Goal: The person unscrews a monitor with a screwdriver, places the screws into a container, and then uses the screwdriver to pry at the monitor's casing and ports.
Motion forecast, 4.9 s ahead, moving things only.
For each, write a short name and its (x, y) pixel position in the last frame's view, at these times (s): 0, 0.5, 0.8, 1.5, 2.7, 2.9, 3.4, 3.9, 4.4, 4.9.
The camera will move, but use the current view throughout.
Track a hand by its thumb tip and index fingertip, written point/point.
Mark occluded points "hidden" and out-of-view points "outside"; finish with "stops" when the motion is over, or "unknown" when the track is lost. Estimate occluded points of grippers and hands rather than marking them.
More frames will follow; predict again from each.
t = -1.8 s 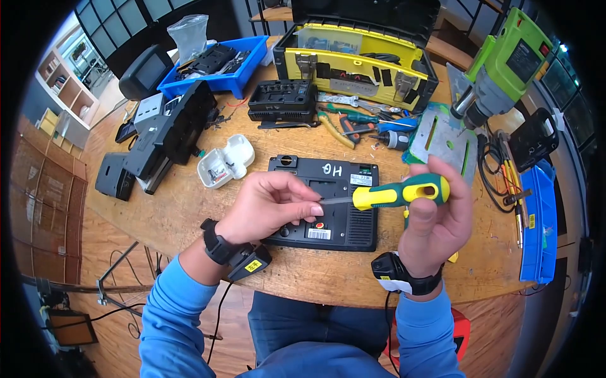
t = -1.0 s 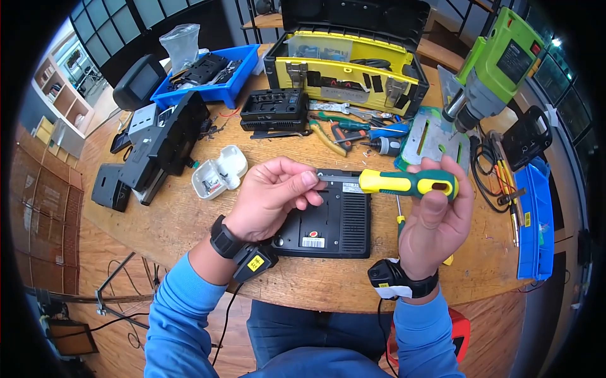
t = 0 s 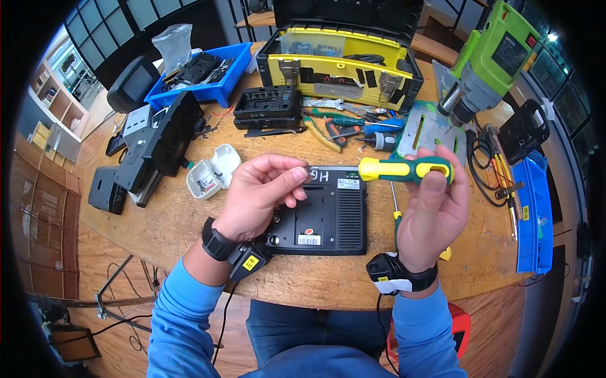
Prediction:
thick yellow-green screwdriver with slotted handle: (384, 169) (385, 168) (382, 175) (376, 182) (361, 193) (360, 194) (357, 196) (350, 203) (341, 211) (342, 211)
left hand: (295, 173)/(299, 165) (300, 185)/(304, 172) (298, 190)/(298, 178) (304, 195)/(292, 181) (296, 211)/(284, 201) (295, 211)/(282, 200) (293, 210)/(280, 200) (291, 217)/(281, 209) (289, 228)/(282, 224) (288, 224)/(277, 210)
right hand: (429, 178)/(437, 145) (432, 177)/(439, 147) (427, 184)/(437, 150) (412, 188)/(429, 150) (395, 203)/(411, 156) (394, 204)/(411, 157) (389, 211)/(406, 162) (370, 219)/(396, 165) (356, 214)/(385, 170) (357, 218)/(388, 173)

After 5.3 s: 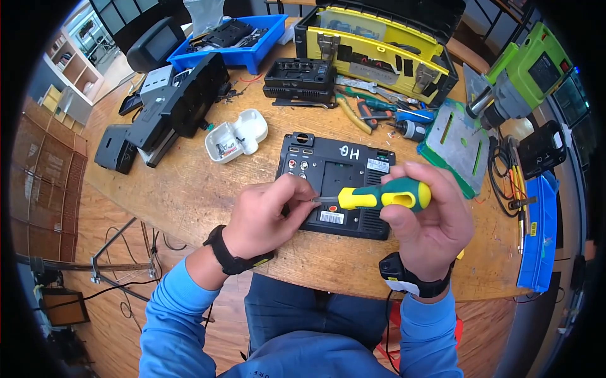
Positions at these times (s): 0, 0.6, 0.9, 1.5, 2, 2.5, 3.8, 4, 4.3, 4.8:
thick yellow-green screwdriver with slotted handle: (367, 198) (346, 202) (334, 197) (326, 189) (311, 177) (325, 185) (332, 183) (359, 184) (446, 177) (424, 207)
left hand: (309, 205)/(304, 194) (300, 217)/(296, 210) (298, 216)/(298, 206) (297, 216)/(297, 206) (296, 217)/(303, 203) (297, 229)/(299, 221) (299, 232)/(300, 222) (297, 232)/(303, 222) (301, 233)/(301, 224) (299, 229)/(298, 222)
right hand: (376, 215)/(405, 164) (337, 221)/(367, 160) (320, 212)/(343, 158) (308, 208)/(324, 162) (297, 184)/(306, 145) (300, 183)/(324, 158) (305, 170)/(330, 166) (354, 152)/(381, 152) (465, 156)/(472, 161) (421, 218)/(438, 211)

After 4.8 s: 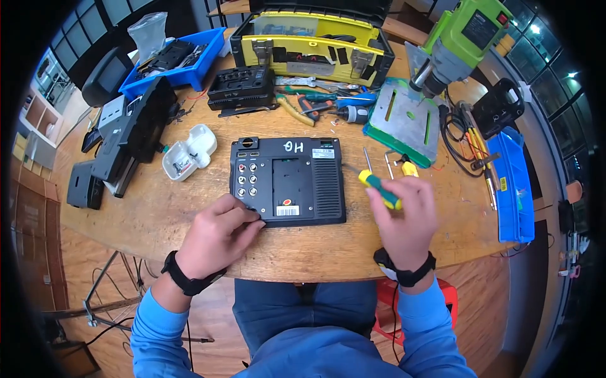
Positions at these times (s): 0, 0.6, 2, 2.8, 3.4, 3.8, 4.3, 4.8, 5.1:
thick yellow-green screwdriver with slotted handle: (373, 182) (354, 181) stops
long green screwdriver with yellow cap: (369, 168) (373, 194) (380, 133) (365, 118) (345, 74) (306, 79) (299, 88) (297, 84) (302, 84)
small screw: hidden hidden hidden hidden (238, 75) (240, 90) (241, 93) (241, 85) (243, 87)
left hand: (258, 227)/(255, 220) (257, 233)/(255, 224) (196, 154)/(197, 146) (198, 132)/(197, 131) (232, 76)/(238, 65) (231, 89)/(238, 78) stops
right hand: (372, 194)/(387, 183) (361, 212)/(369, 206) (391, 161)/(394, 150) (378, 144)/(377, 134) (374, 89)/(365, 72) (329, 83)/(328, 69) (321, 94)/(318, 76) stops

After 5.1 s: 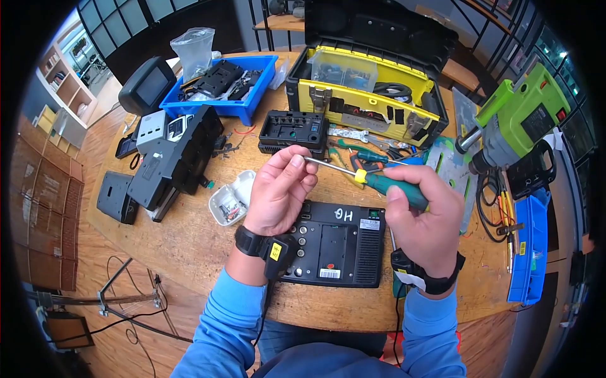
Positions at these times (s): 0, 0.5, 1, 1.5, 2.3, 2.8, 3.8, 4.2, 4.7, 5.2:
long green screwdriver with yellow cap: (369, 179) (377, 182) (360, 188) (371, 178) (371, 178) (367, 180) (338, 197) (334, 198) (329, 200) (321, 190)
small screw: (305, 158) (310, 176) (320, 200) (311, 179) (313, 179) (311, 180) hidden hidden hidden hidden
left hand: (295, 160)/(303, 148) (301, 177)/(302, 166) (316, 202)/(320, 191) (305, 184)/(306, 169) (306, 184)/(305, 166) (308, 186)/(305, 166) (306, 210)/(310, 198) (305, 207)/(310, 197) stops
right hand: (390, 192)/(392, 174) (395, 185)/(408, 172) (358, 190)/(375, 170) (390, 176)/(402, 160) (392, 178)/(405, 162) (384, 179)/(397, 164) (331, 208)/(348, 181) (326, 210)/(342, 184) (323, 208)/(339, 183) (318, 195)/(333, 172)

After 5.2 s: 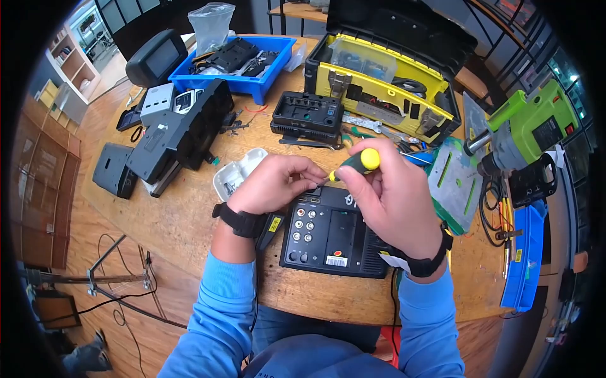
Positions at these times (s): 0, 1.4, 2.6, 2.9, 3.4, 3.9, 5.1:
long green screwdriver with yellow cap: (345, 170) (369, 169) (361, 176) (359, 176) (357, 178) (352, 177) (333, 156)
right hand: (341, 175)/(357, 153) (375, 168)/(389, 152) (365, 178)/(374, 157) (358, 182)/(374, 160) (357, 184)/(373, 161) (349, 185)/(366, 159) (316, 152)/(337, 138)

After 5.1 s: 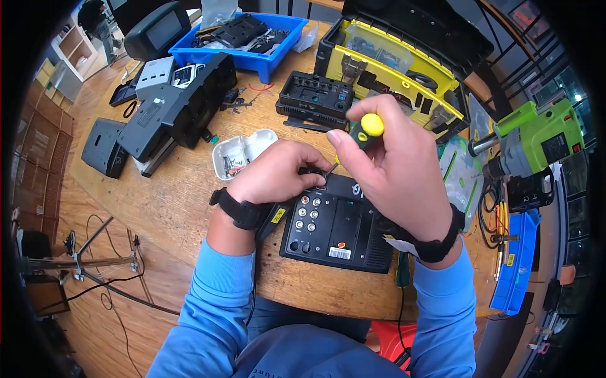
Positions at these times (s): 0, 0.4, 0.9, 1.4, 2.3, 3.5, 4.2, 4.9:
long green screwdriver with yellow cap: (355, 142) (356, 145) (341, 141) (337, 137) (340, 153) (347, 164) (352, 163) (332, 166)
right hand: (337, 136)/(361, 123) (334, 145)/(360, 130) (329, 151)/(343, 130) (322, 145)/(338, 125) (336, 153)/(346, 124) (347, 163)/(358, 156) (360, 162)/(360, 143) (337, 155)/(346, 148)

